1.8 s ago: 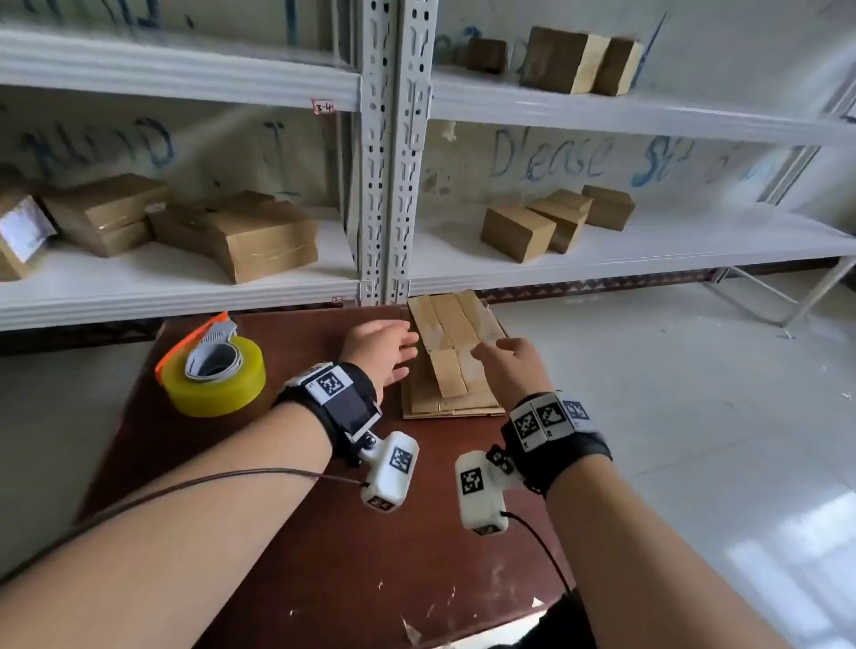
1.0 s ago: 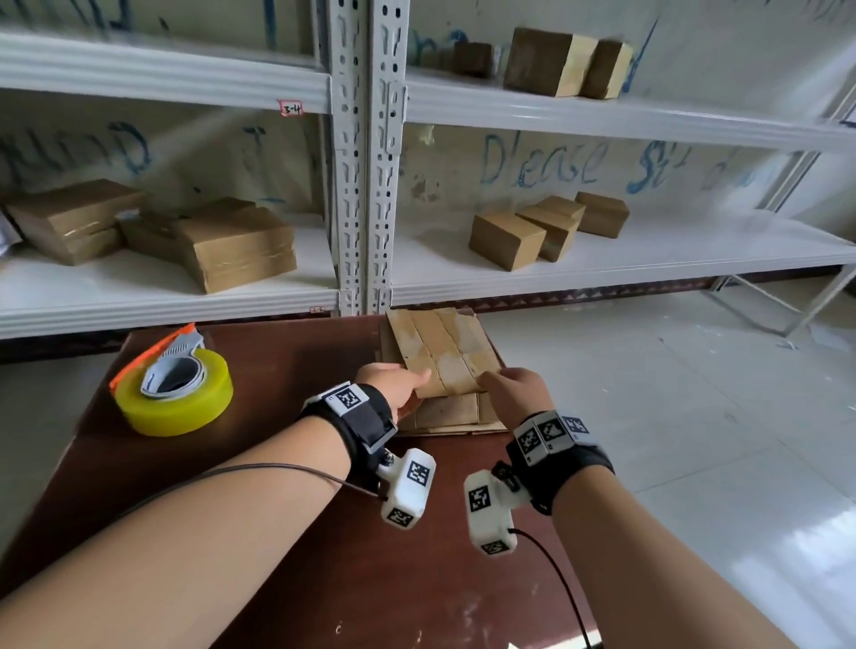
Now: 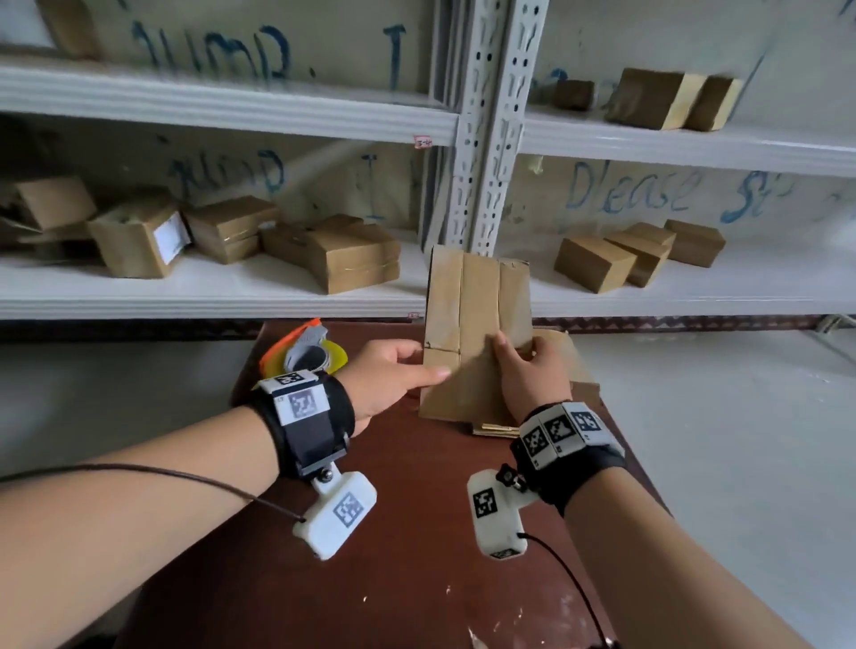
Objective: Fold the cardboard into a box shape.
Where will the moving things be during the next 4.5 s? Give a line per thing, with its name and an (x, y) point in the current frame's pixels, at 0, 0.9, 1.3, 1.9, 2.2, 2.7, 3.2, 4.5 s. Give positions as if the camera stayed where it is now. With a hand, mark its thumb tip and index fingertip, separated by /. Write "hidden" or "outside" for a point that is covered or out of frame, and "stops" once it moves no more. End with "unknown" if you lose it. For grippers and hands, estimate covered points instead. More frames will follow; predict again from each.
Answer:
small brown cardboard box: (476, 335) (399, 381) (395, 393) (421, 405) (423, 399) (398, 399) (380, 387) (417, 372)
left hand: (444, 374)/(446, 360) (337, 341)/(343, 332) (336, 366)/(321, 324) (371, 365)/(352, 326) (366, 362)/(349, 312) (353, 340)/(328, 333) (318, 328)/(319, 330) (401, 445)/(353, 325)
right hand: (497, 328)/(506, 348) (416, 354)/(435, 384) (417, 362)/(430, 395) (438, 379)/(458, 424) (441, 372)/(455, 416) (422, 382)/(427, 422) (445, 356)/(419, 383) (495, 375)/(488, 373)

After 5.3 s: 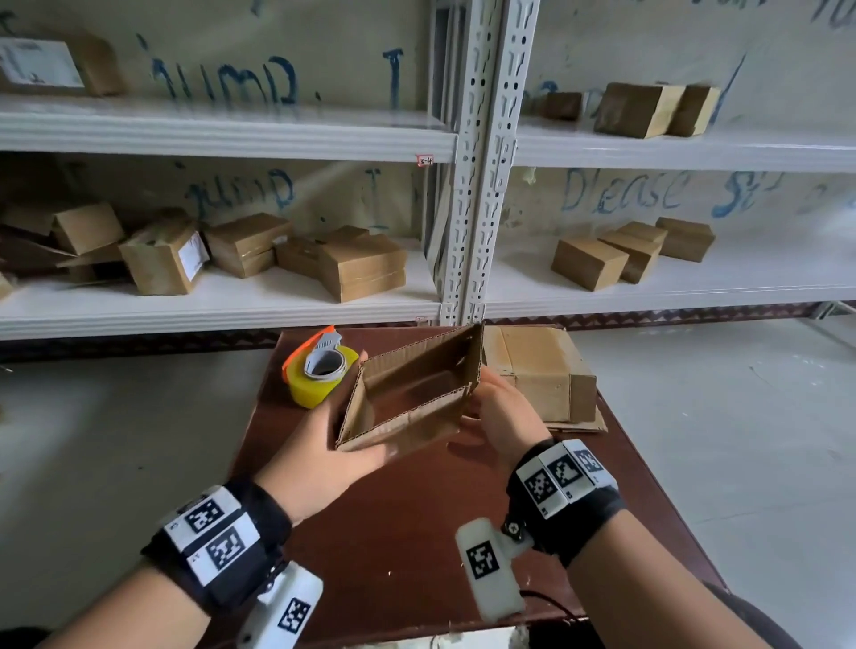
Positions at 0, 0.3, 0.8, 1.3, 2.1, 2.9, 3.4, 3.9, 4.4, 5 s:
small brown cardboard box: (412, 392) (414, 397) (395, 385) (398, 385) (379, 385) (376, 388) (374, 394) stops
left hand: (398, 446)/(380, 369) (366, 400)/(362, 351) (327, 358)/(331, 342) (340, 364)/(357, 349) (334, 371)/(346, 351) (338, 375)/(340, 354) (332, 381)/(333, 362) (339, 406)/(339, 366) (332, 407)/(341, 365) (331, 408)/(338, 360)
right hand: (469, 399)/(436, 370) (474, 388)/(446, 393) (458, 385)/(430, 391) (458, 382)/(431, 386) (436, 364)/(412, 385) (410, 391)/(415, 380) (415, 394)/(416, 386) (421, 402)/(417, 385) (427, 404)/(420, 388) (424, 395)/(416, 384)

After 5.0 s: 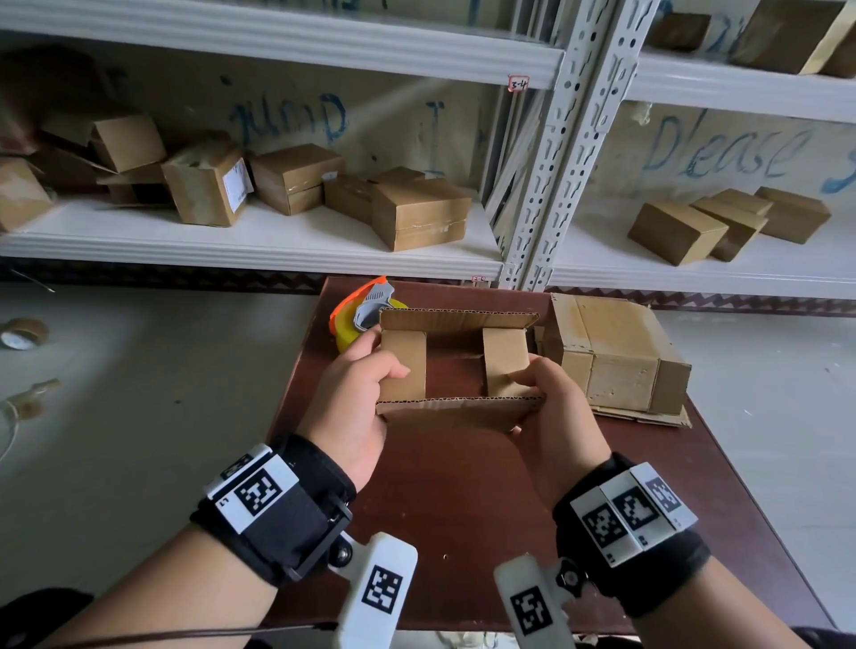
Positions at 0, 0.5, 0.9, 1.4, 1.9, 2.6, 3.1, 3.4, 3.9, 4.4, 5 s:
small brown cardboard box: (456, 367) (480, 361) (470, 361) (459, 359) (450, 359) (457, 366) (462, 364) (463, 372) (477, 379) (487, 373) (483, 398)
left hand: (406, 374)/(412, 317) (486, 401)/(423, 310) (474, 388)/(418, 306) (453, 359)/(394, 299) (435, 353)/(390, 294) (440, 356)/(393, 313) (444, 368)/(432, 316) (449, 379)/(428, 366) (449, 366)/(444, 357) (462, 353)/(455, 342) (459, 384)/(455, 366)
right hand: (516, 371)/(497, 355) (547, 338)/(520, 344) (553, 327)/(505, 350) (500, 328)/(500, 338) (482, 364)/(495, 348) (488, 369)/(499, 359) (497, 363)/(499, 359) (501, 362)/(498, 358) (523, 385)/(512, 381) (526, 374)/(512, 374) (521, 385)/(513, 379)

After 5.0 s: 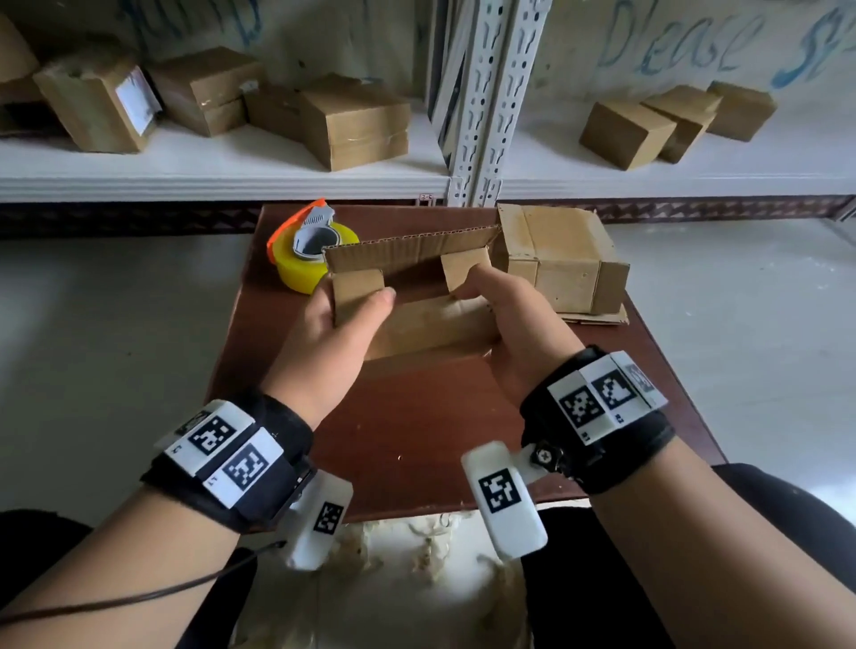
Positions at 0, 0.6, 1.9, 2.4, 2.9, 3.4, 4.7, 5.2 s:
small brown cardboard box: (416, 302) (412, 320) (402, 315) (401, 314) (400, 312) (390, 309) (419, 371) (392, 271)
left hand: (386, 287)/(385, 273) (377, 284)/(364, 248) (354, 263)/(334, 248) (355, 268)/(337, 319) (357, 266)/(352, 293) (354, 257)/(337, 286) (382, 332)/(350, 368) (329, 228)/(334, 274)
right hand: (451, 284)/(450, 286) (437, 296)/(449, 303) (418, 277)/(437, 288) (428, 266)/(428, 273) (421, 272)/(445, 279) (416, 276)/(431, 284) (472, 331)/(493, 306) (436, 257)/(448, 255)

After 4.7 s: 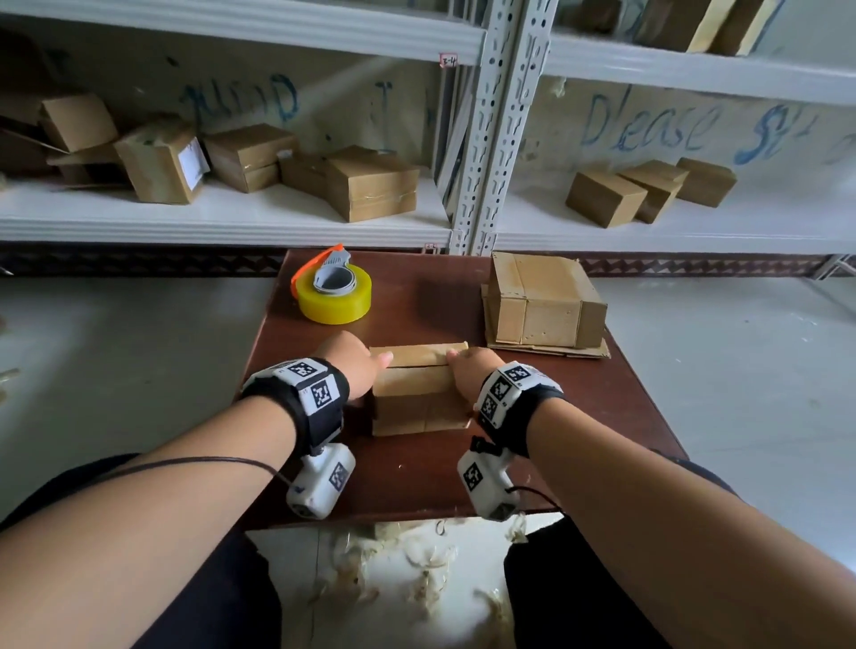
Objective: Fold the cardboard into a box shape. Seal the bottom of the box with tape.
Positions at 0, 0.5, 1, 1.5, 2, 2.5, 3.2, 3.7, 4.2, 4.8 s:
small brown cardboard box: (420, 388) (400, 297) (398, 283) (419, 286) (400, 308) (407, 350) (402, 364) stops
yellow tape roll in orange dispenser: (333, 288) (333, 288) (333, 288) (333, 288) (333, 288) (333, 288) (333, 288) (325, 279) (292, 275) (312, 200)
left hand: (389, 351)/(361, 381) (351, 261)/(353, 297) (339, 252)/(340, 260) (367, 266)/(365, 275) (361, 280)/(350, 287) (379, 324)/(369, 336) (321, 289)/(334, 282) (345, 323)/(334, 291) (311, 308)/(308, 296) (347, 253)/(356, 250)
right hand: (467, 354)/(486, 334) (437, 285)/(447, 287) (449, 260)/(445, 259) (467, 258)/(470, 252) (433, 265)/(441, 266) (436, 327)/(431, 337) (407, 304)/(430, 280) (383, 293)/(398, 283) (387, 288)/(400, 268) (433, 238)/(368, 285)

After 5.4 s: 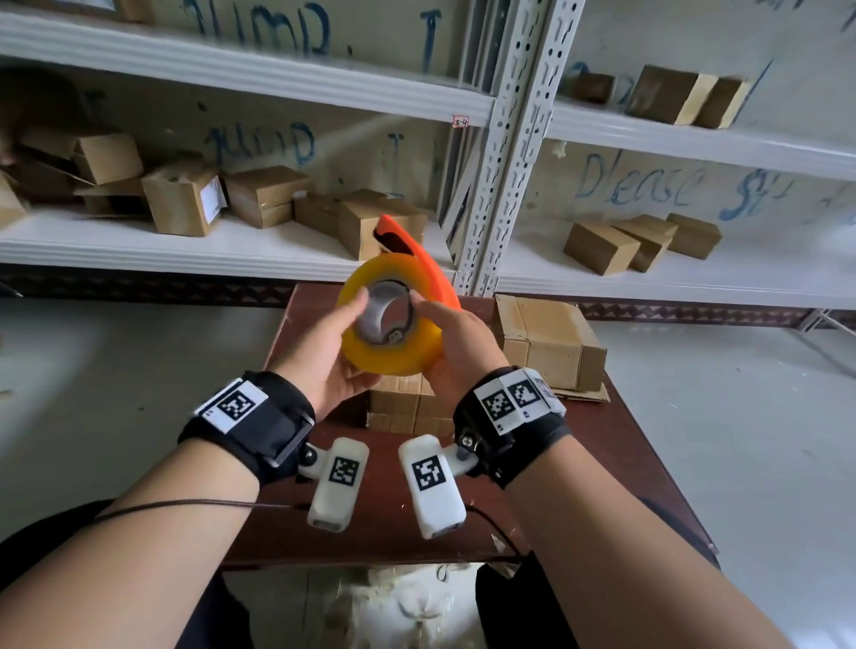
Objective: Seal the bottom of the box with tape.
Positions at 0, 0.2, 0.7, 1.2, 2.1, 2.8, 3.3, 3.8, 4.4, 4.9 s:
yellow tape roll in orange dispenser: (395, 310) (396, 320) (440, 340) (429, 334) (470, 345) (464, 368) (472, 378) (448, 379) (432, 387) (437, 391)
left hand: (369, 293)/(385, 311) (379, 333)/(384, 331) (421, 348)/(427, 352) (430, 358)/(446, 372) (447, 336)/(460, 355) (416, 293)/(432, 316) (416, 319)/(427, 328) (403, 344)/(408, 338) (394, 343)/(395, 342) (393, 345)/(394, 342)
right hand: (399, 290)/(411, 302) (404, 296)/(404, 307) (469, 288)/(443, 305) (434, 310)/(423, 324) (446, 317)/(449, 345) (444, 329)/(457, 373) (443, 346)/(482, 323) (437, 334)/(466, 313) (426, 371)/(459, 317) (425, 372)/(450, 345)

